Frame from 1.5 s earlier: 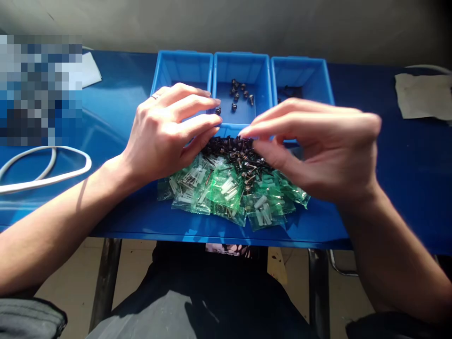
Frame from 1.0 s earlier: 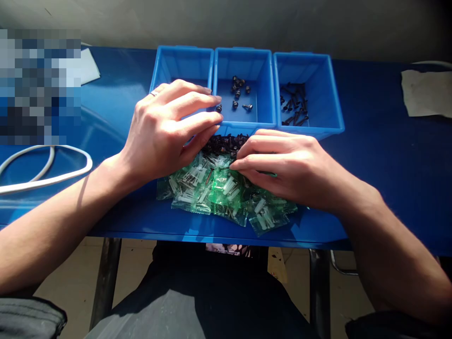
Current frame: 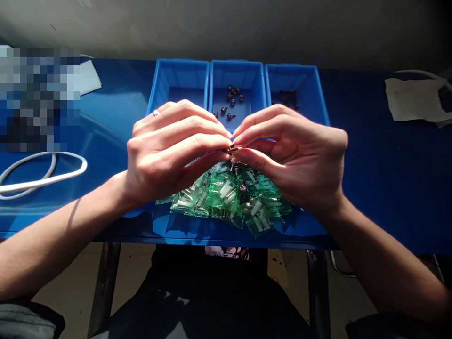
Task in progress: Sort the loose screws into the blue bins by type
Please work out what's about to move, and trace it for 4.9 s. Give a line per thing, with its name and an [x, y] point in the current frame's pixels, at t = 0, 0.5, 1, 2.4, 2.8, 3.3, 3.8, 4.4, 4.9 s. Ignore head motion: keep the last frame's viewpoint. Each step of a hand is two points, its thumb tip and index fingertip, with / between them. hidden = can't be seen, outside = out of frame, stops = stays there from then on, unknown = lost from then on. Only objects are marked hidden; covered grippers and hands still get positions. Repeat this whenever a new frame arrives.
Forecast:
short black round-head screw: hidden hidden hidden [231, 160] [243, 156] hidden hidden hidden hidden
left hand: [230, 152]/[237, 153] [203, 127]/[214, 125] [204, 130]/[216, 127] [207, 132]/[219, 128] [207, 133]/[218, 130] [206, 133]/[223, 130] [207, 135]/[220, 129] [206, 134]/[222, 130] [195, 125]/[222, 107]
right hand: [237, 152]/[233, 152] [266, 120]/[259, 82] [241, 161]/[230, 167] [243, 160]/[238, 169] [242, 163]/[242, 158] [268, 122]/[257, 87] [236, 167]/[233, 177] [260, 125]/[253, 92] [208, 152]/[195, 155]

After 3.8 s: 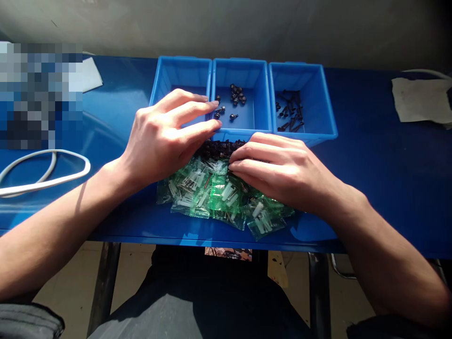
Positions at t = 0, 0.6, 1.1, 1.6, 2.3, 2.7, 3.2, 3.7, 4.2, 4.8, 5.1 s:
left hand: [209, 135]/[222, 128] [208, 133]/[224, 129] [196, 124]/[224, 106] [202, 123]/[223, 118] [203, 130]/[220, 117] [230, 158]/[240, 155] [226, 151]/[232, 146] [209, 134]/[220, 125] [209, 135]/[219, 127] [206, 135]/[222, 126] [232, 167]/[242, 145]
right hand: [238, 168]/[235, 178] [264, 125]/[257, 91] [209, 152]/[196, 155] [223, 147]/[221, 162] [244, 155]/[232, 150] [235, 151]/[236, 154] [242, 149]/[238, 159] [272, 132]/[263, 127] [244, 160]/[240, 165] [247, 152]/[243, 161] [244, 153]/[237, 165]

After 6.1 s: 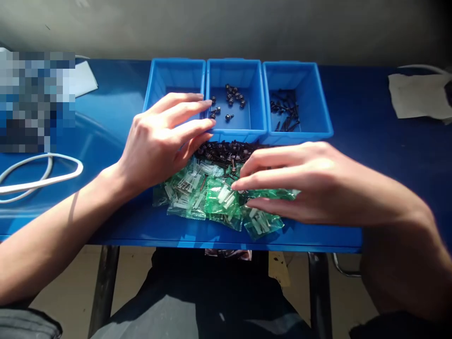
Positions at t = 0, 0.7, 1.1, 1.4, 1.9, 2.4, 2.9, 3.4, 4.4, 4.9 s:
long thin black screw: hidden hidden hidden hidden [229, 144] [227, 148] [287, 93] hidden hidden hidden
left hand: [204, 135]/[215, 124] [202, 134]/[214, 127] [202, 134]/[215, 129] [201, 134]/[214, 126] [216, 155]/[236, 151] [209, 156]/[230, 146] [204, 138]/[216, 120] [205, 135]/[213, 127] stops
right hand: [247, 196]/[237, 194] [242, 177]/[246, 166] [243, 148]/[227, 145] [228, 158]/[216, 159] [241, 140]/[226, 152] [242, 146]/[227, 155] [292, 105]/[276, 94] [243, 162]/[232, 167] [238, 163]/[221, 157] [240, 156]/[235, 163]

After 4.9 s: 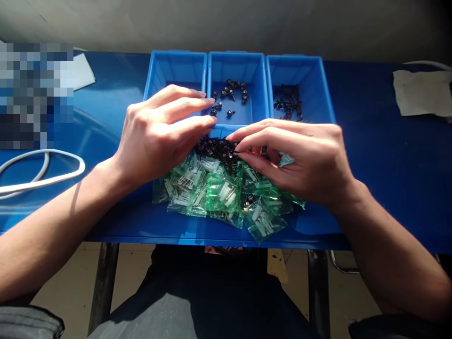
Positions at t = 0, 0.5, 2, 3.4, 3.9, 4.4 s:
right hand: [242, 153]/[237, 160] [250, 142]/[238, 132] [276, 110]/[270, 96] [310, 83]/[295, 77] [237, 156]/[228, 159] [257, 128]/[246, 116]

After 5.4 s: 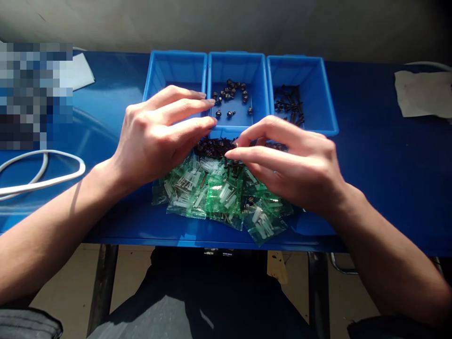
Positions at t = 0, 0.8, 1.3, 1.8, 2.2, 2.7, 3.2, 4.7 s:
right hand: [245, 154]/[227, 160] [263, 141]/[239, 117] [236, 163]/[231, 167] [317, 80]/[320, 37] [245, 156]/[236, 159] [239, 159]/[234, 162] [246, 160]/[241, 156] [277, 107]/[272, 100]

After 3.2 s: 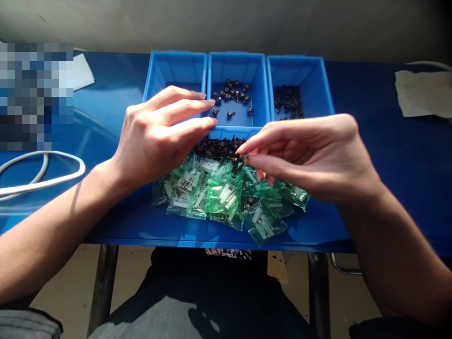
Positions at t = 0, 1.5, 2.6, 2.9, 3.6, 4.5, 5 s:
long thin black screw: hidden hidden [245, 172] [305, 82] hidden hidden hidden
right hand: [246, 160]/[242, 157] [277, 107]/[272, 101] [244, 175]/[245, 181] [317, 83]/[300, 68] [253, 160]/[243, 164] [251, 151]/[234, 147] [246, 152]/[233, 160]

